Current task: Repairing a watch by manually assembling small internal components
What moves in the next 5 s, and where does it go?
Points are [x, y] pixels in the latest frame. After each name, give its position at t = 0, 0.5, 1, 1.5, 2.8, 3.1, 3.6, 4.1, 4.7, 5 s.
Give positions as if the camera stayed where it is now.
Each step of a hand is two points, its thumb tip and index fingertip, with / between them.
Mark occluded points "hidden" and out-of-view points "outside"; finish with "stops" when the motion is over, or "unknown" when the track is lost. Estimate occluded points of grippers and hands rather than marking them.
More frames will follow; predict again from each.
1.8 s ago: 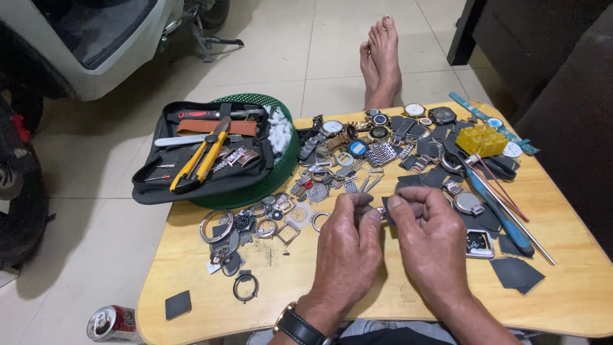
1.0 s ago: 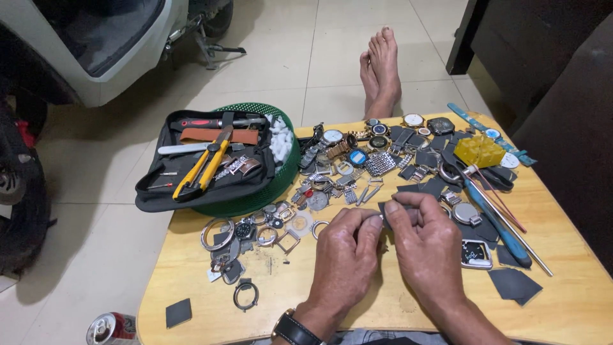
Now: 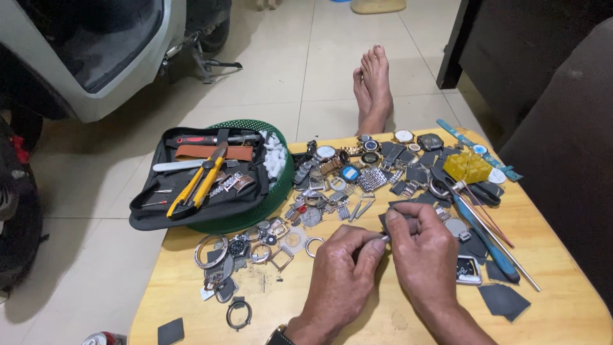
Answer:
silver round watch case: [385, 240] [379, 241] [374, 239] hidden [374, 232] [372, 235] [371, 243] [371, 236] stops
small dark sandpaper piece: [385, 223] [382, 227] [378, 230] [372, 233] [380, 230] [382, 230] [378, 225] [378, 231] stops
left hand: [379, 242]/[386, 242] [373, 238]/[379, 251] [369, 234]/[377, 250] [365, 231]/[373, 247] [372, 241]/[378, 242] [365, 235]/[350, 208] [366, 235]/[370, 232] [368, 236]/[370, 237] [366, 237]/[369, 235] [373, 244]/[375, 243]
right hand: [392, 213]/[393, 212] [388, 220]/[391, 216] [382, 225]/[385, 220] [377, 225]/[381, 220] [380, 221]/[383, 219] [383, 219]/[387, 214] [382, 219]/[385, 209] [378, 223]/[382, 209] [375, 226]/[378, 211] [379, 225]/[384, 211]

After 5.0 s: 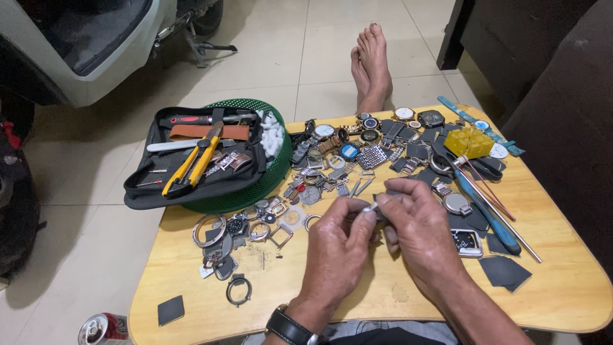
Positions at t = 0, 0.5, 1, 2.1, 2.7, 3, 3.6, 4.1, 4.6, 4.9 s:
silver round watch case: [371, 209] [369, 208] [372, 211] [371, 215] [374, 217] [368, 216] [375, 217] stops
left hand: [374, 217]/[375, 216] [369, 209]/[370, 211] [375, 214]/[376, 216] [361, 204]/[366, 216] [365, 210]/[369, 222] [358, 206]/[365, 215] [365, 209]/[368, 222] [365, 212]/[369, 225] [365, 212]/[370, 224] [368, 214]/[371, 229]

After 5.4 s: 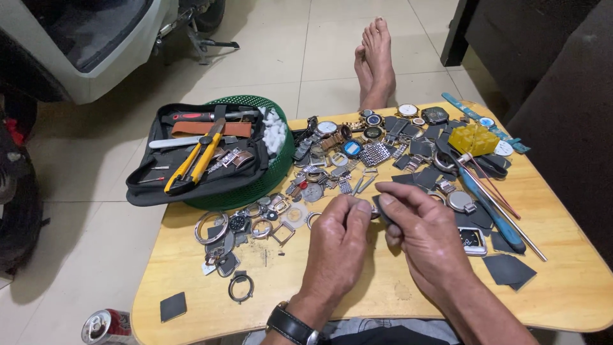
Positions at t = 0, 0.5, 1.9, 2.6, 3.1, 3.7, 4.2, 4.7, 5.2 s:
right hand: [382, 201]/[377, 186] [380, 200]/[378, 190] [382, 198]/[386, 191] [376, 193]/[376, 190] [377, 200]/[377, 195] [376, 200]/[376, 192] [379, 200]/[378, 194] [376, 201]/[376, 196] [373, 204]/[375, 199]

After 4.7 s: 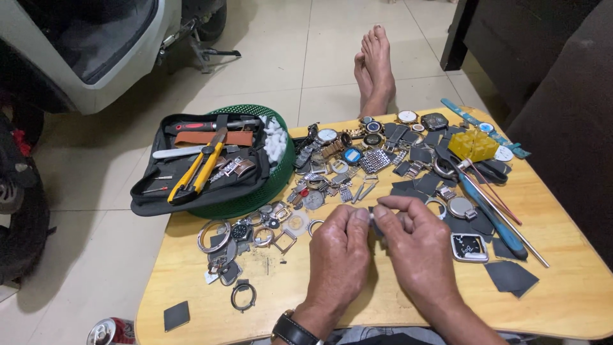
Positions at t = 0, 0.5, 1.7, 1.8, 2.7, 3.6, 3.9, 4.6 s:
silver round watch case: [371, 216] [368, 217] [373, 220] [367, 219] [369, 215] [373, 223] [377, 227] [372, 224]
small dark sandpaper piece: [375, 218] [373, 223] [374, 207] [371, 219] [394, 208] [379, 209] [381, 209] [382, 223]
left hand: [364, 210]/[366, 233] [360, 208]/[365, 231] [364, 211]/[366, 237] [358, 206]/[363, 230] [366, 211]/[370, 220] [363, 217]/[365, 213] [364, 217]/[366, 218] [365, 216]/[373, 213]
right hand: [378, 209]/[378, 204] [374, 212]/[376, 207] [374, 199]/[377, 196] [372, 203]/[377, 203] [394, 196]/[396, 188] [380, 200]/[383, 197] [382, 201]/[383, 195] [376, 214]/[373, 196]

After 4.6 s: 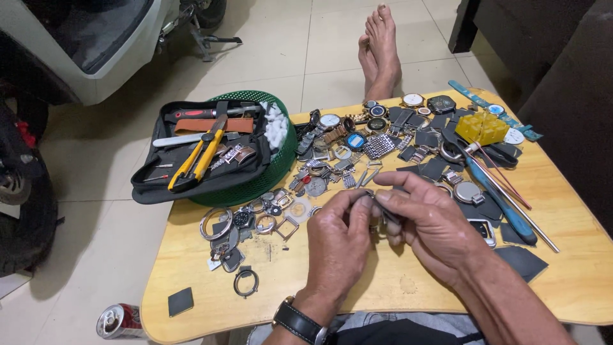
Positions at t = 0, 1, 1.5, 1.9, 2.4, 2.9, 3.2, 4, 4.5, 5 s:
silver round watch case: [374, 208] [361, 206] [382, 208] [381, 210] [371, 209] [363, 213] [366, 211] [368, 204] [376, 205] [370, 201]
small dark sandpaper piece: [385, 207] [371, 204] [387, 194] [383, 189] [372, 202] [368, 202] [370, 200] [379, 190] [379, 182] [378, 189]
left hand: [368, 199]/[376, 196] [353, 187]/[361, 199] [370, 197]/[376, 204] [369, 196]/[372, 204] [356, 194]/[356, 203] [343, 193]/[345, 196] [348, 195]/[350, 197] [355, 196]/[357, 199] [362, 197]/[364, 203] [355, 196]/[362, 191]
right hand: [379, 197]/[376, 180] [372, 193]/[375, 182] [385, 180]/[391, 174] [385, 183]/[391, 174] [372, 194]/[370, 184] [364, 204]/[368, 183] [366, 199]/[373, 180] [379, 184]/[380, 176] [381, 180]/[381, 174] [376, 187]/[382, 177]

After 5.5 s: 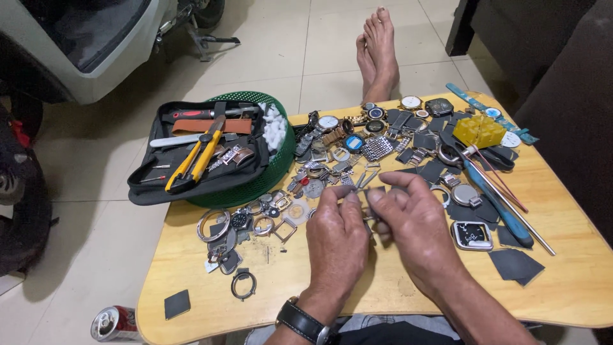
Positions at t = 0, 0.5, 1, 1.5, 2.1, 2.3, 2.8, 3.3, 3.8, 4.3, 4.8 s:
silver round watch case: [365, 204] [366, 205] [371, 205] [365, 206] [364, 214] [369, 205] [361, 201] [373, 206] [380, 206] [373, 204] [391, 217]
small dark sandpaper piece: [375, 196] [376, 197] [376, 191] [372, 195] [373, 200] [378, 189] [370, 190] [376, 191] [380, 182] [379, 183] [382, 188]
left hand: [352, 196]/[355, 193] [354, 196]/[355, 195] [361, 197]/[366, 195] [351, 195]/[354, 195] [347, 192]/[349, 192] [358, 199]/[361, 195] [350, 191]/[360, 190] [357, 197]/[365, 194] [367, 197]/[371, 193] [360, 196]/[362, 201] [381, 202]/[381, 209]
right hand: [371, 195]/[378, 181] [374, 193]/[382, 178] [378, 191]/[376, 179] [369, 198]/[373, 179] [369, 201]/[377, 179] [379, 183]/[383, 176] [371, 187]/[371, 173] [376, 189]/[377, 179] [381, 185]/[381, 180] [381, 183]/[382, 174] [384, 188]/[383, 179]

